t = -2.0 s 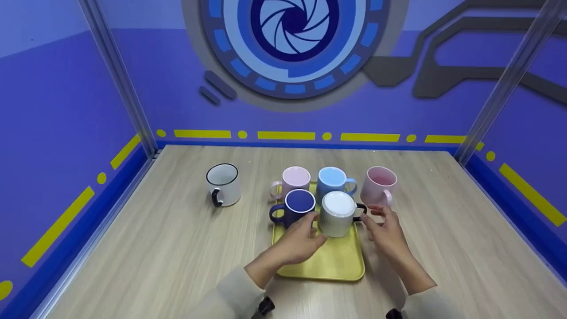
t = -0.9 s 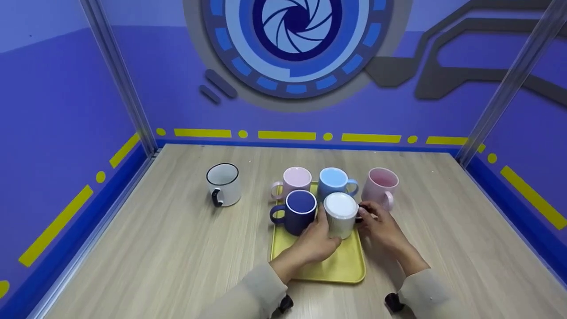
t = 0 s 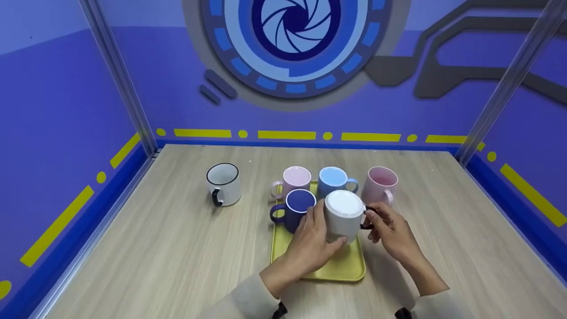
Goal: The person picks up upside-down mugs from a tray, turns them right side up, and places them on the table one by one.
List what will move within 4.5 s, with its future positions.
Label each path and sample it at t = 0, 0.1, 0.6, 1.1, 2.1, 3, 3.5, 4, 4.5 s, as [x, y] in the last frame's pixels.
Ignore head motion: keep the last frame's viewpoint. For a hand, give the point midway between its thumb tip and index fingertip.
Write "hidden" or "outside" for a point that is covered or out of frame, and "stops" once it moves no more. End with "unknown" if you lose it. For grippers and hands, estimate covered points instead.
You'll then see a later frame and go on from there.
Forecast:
white ribbed mug with black handle: [344, 215] [343, 217] [335, 227] [319, 235] [318, 237] [320, 239] [318, 243] stops
left hand: [337, 222] [338, 222] [333, 230] [319, 238] [312, 240] [318, 241] [316, 245] [313, 234] [312, 232]
right hand: [367, 215] [368, 217] [362, 225] [347, 233] [347, 232] [348, 231] [344, 237] [345, 248] [342, 260]

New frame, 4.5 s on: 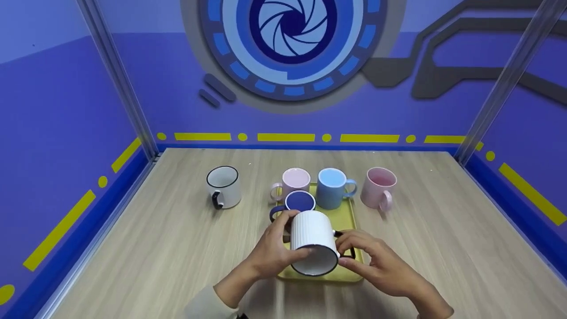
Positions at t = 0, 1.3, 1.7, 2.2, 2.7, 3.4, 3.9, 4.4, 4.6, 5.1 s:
white ribbed mug with black handle: [314, 243] [318, 237] [318, 239] [319, 238] [319, 238] [325, 239] [326, 238] [333, 235] [341, 232] [364, 222]
left hand: [311, 232] [322, 240] [320, 239] [322, 237] [321, 239] [288, 243] [276, 245] stops
right hand: [341, 260] [346, 242] [346, 240] [344, 235] [346, 235] [350, 236] [352, 236] [360, 234] [367, 231] [391, 223]

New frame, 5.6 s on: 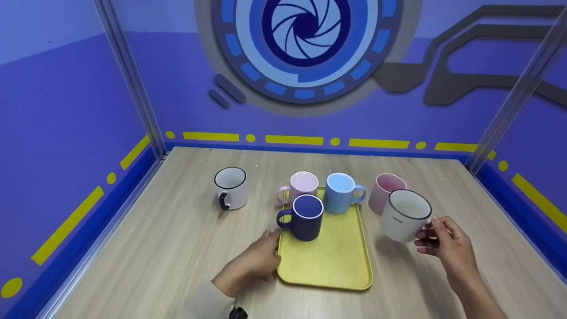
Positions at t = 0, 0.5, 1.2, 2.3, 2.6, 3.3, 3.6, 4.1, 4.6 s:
white ribbed mug with black handle: [406, 215] [431, 212] [424, 206] [419, 197] stops
left hand: [283, 248] [283, 247] [281, 247] [281, 246] [281, 247] [281, 248] [283, 251] [283, 239] [283, 220]
right hand: [430, 222] [452, 223] [438, 217] [429, 209] [436, 212] [434, 226] [425, 230] [403, 233] [372, 230]

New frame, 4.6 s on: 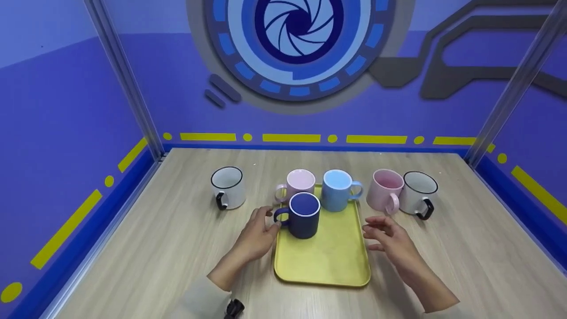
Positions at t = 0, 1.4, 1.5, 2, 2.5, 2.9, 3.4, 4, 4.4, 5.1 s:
navy blue mug: [303, 215] [304, 216] [304, 216] [306, 216] [315, 221] [322, 227] [324, 233] stops
left hand: [280, 219] [288, 216] [288, 216] [290, 219] [296, 224] [302, 228] [303, 232] [305, 233] [306, 230] [302, 247]
right hand: [369, 226] [321, 225] [321, 225] [325, 228] [329, 226] [326, 230] [328, 235] [330, 237] [330, 236] [332, 233]

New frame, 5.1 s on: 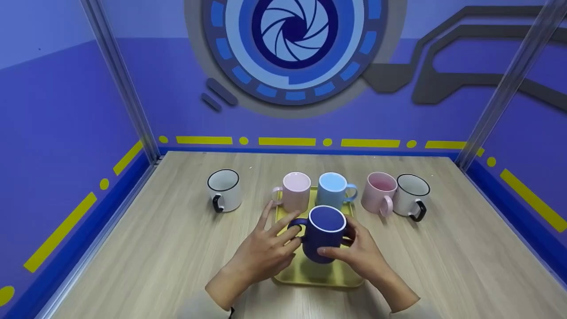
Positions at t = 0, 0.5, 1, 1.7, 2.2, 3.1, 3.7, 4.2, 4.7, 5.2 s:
left hand: [298, 249] [298, 240] [303, 248] [305, 256] [305, 250] [299, 236] [305, 236] [304, 237] stops
right hand: [328, 235] [327, 234] [331, 227] [338, 225] [336, 238] [336, 244] [334, 244] [333, 245] [344, 238] [361, 239]

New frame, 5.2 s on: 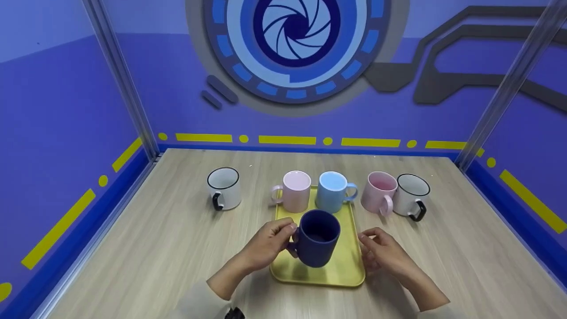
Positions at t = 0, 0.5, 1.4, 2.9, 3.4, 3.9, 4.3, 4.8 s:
navy blue mug: [317, 238] [317, 240] [298, 217] [256, 199] [256, 198] [255, 194] stops
left hand: [300, 237] [300, 237] [283, 222] [251, 209] [252, 207] [254, 204] stops
right hand: [361, 239] [360, 248] [359, 253] stops

